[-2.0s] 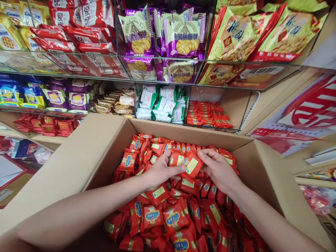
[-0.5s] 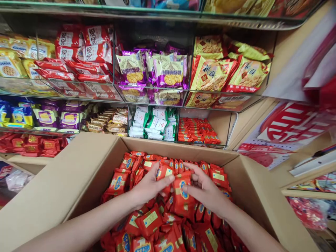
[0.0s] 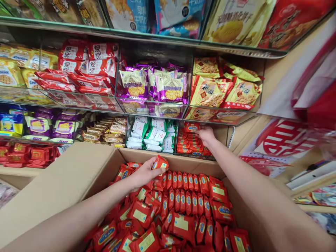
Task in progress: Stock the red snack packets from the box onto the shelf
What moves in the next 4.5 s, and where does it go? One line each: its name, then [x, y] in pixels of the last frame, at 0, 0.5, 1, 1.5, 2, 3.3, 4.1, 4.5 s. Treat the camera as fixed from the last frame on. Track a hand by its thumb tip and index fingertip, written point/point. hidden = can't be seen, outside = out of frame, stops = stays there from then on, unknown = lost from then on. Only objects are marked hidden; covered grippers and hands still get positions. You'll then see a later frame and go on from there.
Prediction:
red snack packet: [161, 165] [164, 181] [164, 182] [164, 180] [164, 179] [166, 170] [169, 178] [170, 179]
left hand: [169, 169]/[165, 167] [169, 191]/[169, 187] [169, 192]/[169, 188] [166, 191]/[167, 179] [167, 191]/[167, 176] [167, 176]/[165, 165] [167, 177]/[164, 158] [168, 180]/[165, 159]
right hand: [192, 129]/[196, 126] [186, 125]/[186, 125] [185, 126]/[186, 126] [184, 127]/[188, 124] [185, 125]/[187, 126] [180, 152]/[180, 146] [186, 179]/[177, 174] [177, 177]/[178, 178]

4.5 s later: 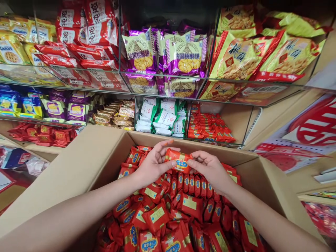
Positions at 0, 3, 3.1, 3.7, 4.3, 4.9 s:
red snack packet: [180, 162] [196, 111] stops
left hand: [178, 163]/[174, 142] [169, 197]/[176, 183] [168, 194]/[175, 182] [173, 189]/[182, 177] [180, 164]/[187, 163] [177, 165]/[176, 148]
right hand: [187, 161]/[188, 161] [198, 182]/[189, 183] [195, 179]/[189, 177] [187, 201]/[185, 193] [197, 174]/[197, 175] [196, 174]/[189, 178]

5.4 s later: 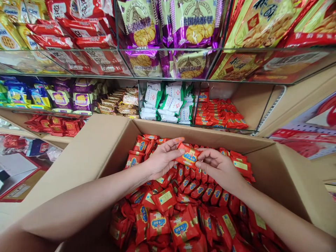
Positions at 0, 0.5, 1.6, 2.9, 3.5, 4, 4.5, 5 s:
red snack packet: [189, 156] [192, 152] [202, 96] [207, 95] [207, 95] [207, 95] hidden hidden
red snack packet: hidden hidden hidden [193, 149] [191, 152] [191, 159] [215, 96] [211, 97]
left hand: [185, 151]/[186, 140] [180, 142]/[186, 141] [186, 176]/[191, 177] [190, 157]/[185, 134] [189, 158]/[193, 150] [188, 153]/[188, 142] [184, 153]/[185, 145] [183, 164]/[192, 159]
right hand: [198, 163]/[199, 161] [202, 156]/[207, 153] [200, 100]/[202, 97] [196, 159]/[196, 148] [202, 148]/[196, 148] [194, 164]/[192, 149] [214, 98]/[214, 91] [199, 103]/[201, 94]

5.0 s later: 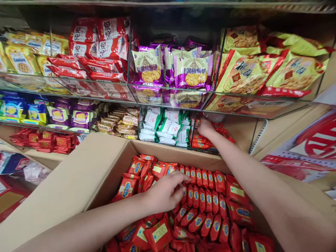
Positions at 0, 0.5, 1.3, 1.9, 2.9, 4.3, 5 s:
red snack packet: hidden hidden [193, 185] [186, 179] [201, 123] [204, 127] [204, 127]
left hand: [184, 191]/[192, 185] [159, 210]/[171, 202] [187, 173]/[185, 176] [189, 182]/[186, 172] [188, 187]/[183, 181] [161, 251]/[170, 235] [194, 192]/[191, 182]
right hand: [197, 126]/[198, 118] [202, 175]/[196, 174] [197, 184]/[190, 178] [194, 190]/[193, 175] [205, 123]/[205, 117] outside [197, 190]/[196, 182]

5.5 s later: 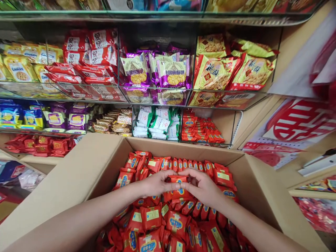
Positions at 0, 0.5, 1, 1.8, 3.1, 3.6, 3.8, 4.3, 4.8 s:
red snack packet: [177, 183] [181, 175] [201, 128] [188, 124] hidden hidden hidden hidden hidden
red snack packet: [177, 194] [179, 201] [176, 188] [177, 170] [193, 125] [192, 126] [190, 126] stops
left hand: [183, 186]/[183, 182] [183, 197]/[186, 192] [181, 185]/[180, 178] [175, 170]/[172, 160] [173, 173]/[176, 164] [169, 211]/[175, 207] [165, 221]/[170, 211] [167, 216]/[167, 215] [180, 178]/[174, 177]
right hand: [182, 183]/[179, 176] [190, 168]/[190, 165] [205, 129]/[205, 123] [194, 121]/[196, 116] [194, 128]/[197, 125] [191, 128]/[197, 125] [192, 126]/[199, 125] [183, 173]/[179, 172] [183, 189]/[180, 174]

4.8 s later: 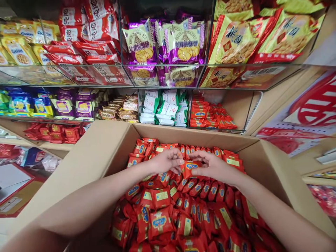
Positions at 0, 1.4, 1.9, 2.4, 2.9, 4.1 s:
red snack packet: [192, 169] hidden [199, 118] stops
left hand: [189, 161]/[182, 161] [189, 179]/[188, 174] [182, 184]/[185, 179] [177, 196]/[183, 188] [179, 195]/[182, 187] [183, 158]/[182, 142]

